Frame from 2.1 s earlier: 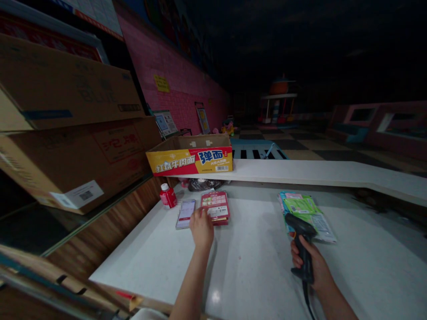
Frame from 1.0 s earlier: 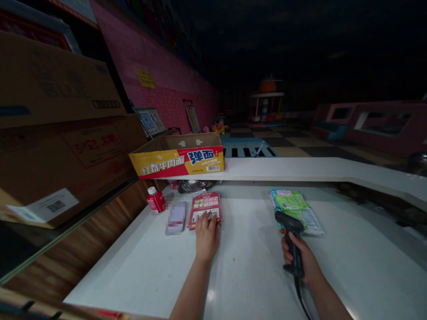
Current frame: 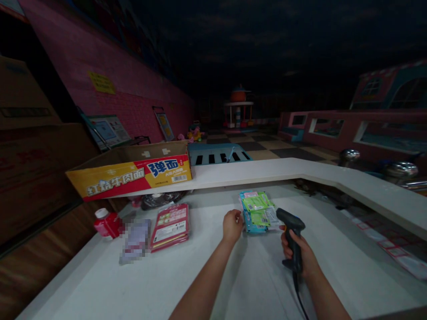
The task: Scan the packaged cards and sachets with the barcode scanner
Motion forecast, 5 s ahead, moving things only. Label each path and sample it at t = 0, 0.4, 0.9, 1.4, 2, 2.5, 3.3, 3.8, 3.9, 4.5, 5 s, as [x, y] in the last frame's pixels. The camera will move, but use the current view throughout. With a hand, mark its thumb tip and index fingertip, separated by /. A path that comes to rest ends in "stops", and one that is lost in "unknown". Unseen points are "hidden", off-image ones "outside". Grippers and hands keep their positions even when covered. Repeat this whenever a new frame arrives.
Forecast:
black barcode scanner: [292, 230] [291, 228] [289, 229] [273, 234] [246, 250] [248, 244] [251, 236] [250, 236] [250, 236] [251, 236] [269, 228]
light green sachet: [256, 203] [258, 201] [246, 197] [210, 218] [207, 222] [207, 223] [203, 222] [181, 219] [176, 218] stops
left hand: [240, 218]/[243, 215] [245, 203]/[245, 207] [240, 201]/[234, 204] [217, 231]/[215, 230] [212, 232]/[214, 231] [211, 234]/[213, 231] [208, 224]/[206, 224] unknown
right hand: [288, 230]/[282, 227] [289, 228]/[281, 227] [287, 229]/[280, 227] [269, 236]/[265, 235] [239, 259]/[242, 257] [242, 249]/[242, 248] [251, 238]/[244, 240] [250, 239]/[244, 241] [250, 239]/[245, 241] [251, 239]/[246, 240] [266, 229]/[261, 229]

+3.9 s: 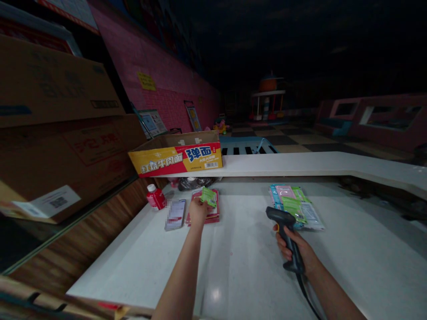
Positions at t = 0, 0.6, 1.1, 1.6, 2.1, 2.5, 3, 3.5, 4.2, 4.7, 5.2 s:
black barcode scanner: [283, 225] [284, 225] [306, 220] [321, 220] [315, 220] [284, 227] [284, 228] [284, 228] [287, 225] [288, 225] [298, 222]
light green sachet: [293, 207] [293, 207] [293, 207] [292, 205] [261, 189] [240, 200] [241, 200] [241, 201] [214, 193] [208, 203] [208, 202]
left hand: [206, 201]/[208, 201] [218, 212]/[216, 204] [250, 211]/[253, 206] [286, 205]/[282, 207] [259, 192]/[254, 194] [238, 204]/[236, 203] [236, 206]/[236, 203] [237, 206]/[238, 204] [211, 199]/[212, 198] [203, 210]/[204, 205] [232, 208]/[234, 204]
right hand: [283, 228]/[276, 229] [283, 227]/[277, 228] [302, 220]/[295, 220] [317, 216]/[309, 217] [311, 218]/[303, 218] [279, 232]/[274, 228] [279, 234]/[278, 235] [279, 233]/[277, 233] [283, 226]/[279, 227] [284, 226]/[279, 228] [293, 222]/[288, 222]

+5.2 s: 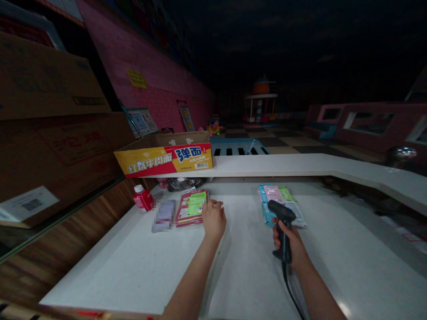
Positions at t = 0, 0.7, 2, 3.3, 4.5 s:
black barcode scanner: [282, 220] [301, 219] [271, 224] [274, 224] [276, 227]
blue sachet: [270, 212] [274, 211] [233, 200] [233, 201] [193, 208]
left hand: [221, 209]/[223, 204] [275, 213]/[263, 210] [231, 206]/[229, 206] [232, 207]/[230, 208] [188, 211]/[186, 211]
right hand: [278, 221]/[274, 221] [297, 214]/[292, 215] [266, 228]/[264, 227] [271, 224]/[267, 226] [274, 228]/[269, 229]

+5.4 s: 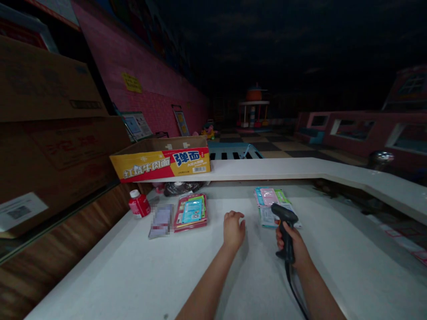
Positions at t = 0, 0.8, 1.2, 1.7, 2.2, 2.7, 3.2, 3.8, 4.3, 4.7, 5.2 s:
black barcode scanner: [285, 223] [290, 220] [277, 223] [269, 228] [266, 232] [266, 231] [275, 225] [274, 227] [275, 227] [274, 226] [292, 222]
silver-white sachet: [268, 216] [268, 214] [239, 204] [240, 211] [238, 212] [238, 212] [236, 206] [202, 201] [194, 210] stops
left hand: [239, 220]/[242, 216] [260, 216]/[257, 215] [233, 207]/[232, 210] [230, 208]/[230, 212] [227, 208]/[229, 212] [227, 208]/[229, 212] [231, 208]/[228, 211] [199, 206]/[195, 208] [187, 219]/[190, 211] [200, 218]/[205, 210] [252, 223]/[257, 219]
right hand: [282, 222]/[276, 223] [288, 217]/[281, 219] [275, 224]/[270, 225] [266, 233]/[262, 232] [263, 239]/[262, 239] [263, 238]/[263, 238] [270, 225]/[268, 227] [271, 227]/[268, 230] [271, 227]/[268, 230] [270, 226]/[267, 228] [287, 219]/[283, 221]

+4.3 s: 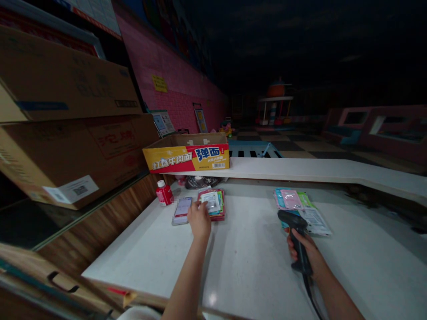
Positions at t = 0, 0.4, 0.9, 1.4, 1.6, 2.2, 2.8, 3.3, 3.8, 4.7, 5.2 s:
black barcode scanner: [294, 228] [294, 228] [316, 226] [316, 225] [314, 226] [294, 226] [288, 230] [291, 227] stops
blue sachet: [290, 217] [290, 217] [290, 217] [294, 215] [288, 216] [252, 199] [250, 201] [249, 201] [249, 203] [212, 201] [212, 200]
left hand: [204, 210]/[207, 203] [217, 211]/[222, 203] [269, 222]/[274, 218] [286, 223]/[275, 214] [278, 222]/[272, 218] [249, 206]/[247, 209] [244, 207]/[246, 208] [245, 207]/[245, 208] [246, 209]/[246, 209] [204, 205]/[201, 204] [215, 210]/[215, 203]
right hand: [290, 228]/[287, 231] [290, 227]/[286, 229] [310, 222]/[305, 224] [311, 221]/[305, 223] [309, 221]/[303, 222] [291, 228]/[286, 228] [284, 233]/[283, 235] [288, 231]/[284, 231] [294, 226]/[289, 227] [290, 227]/[286, 229] [290, 227]/[287, 228]

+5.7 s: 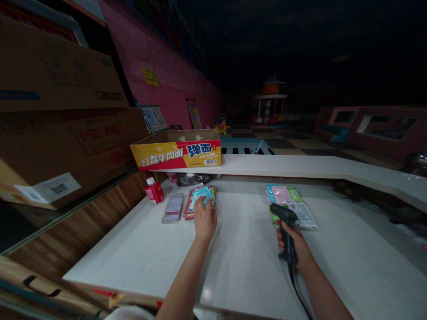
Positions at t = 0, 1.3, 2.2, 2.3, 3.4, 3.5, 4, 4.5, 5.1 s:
black barcode scanner: [285, 222] [303, 220] [278, 224] [278, 225] [279, 224] [279, 225] [279, 224] [290, 221] [310, 220]
pink sachet: [281, 194] [270, 188] [240, 198] [240, 198] [234, 203] [233, 201] [224, 200] stops
left hand: [212, 208]/[214, 200] [265, 194]/[265, 195] [236, 203]/[236, 202] [235, 203]/[236, 202] [235, 207]/[236, 203] [244, 210]/[244, 209] [241, 209]/[235, 203] [242, 209]/[242, 200] [268, 196]/[268, 193]
right hand: [280, 222]/[277, 223] [299, 215]/[293, 218] [273, 229]/[273, 230] [273, 229]/[273, 230] [274, 227]/[273, 228] [274, 227]/[273, 228] [274, 228]/[272, 228] [284, 219]/[283, 222] [303, 215]/[299, 218]

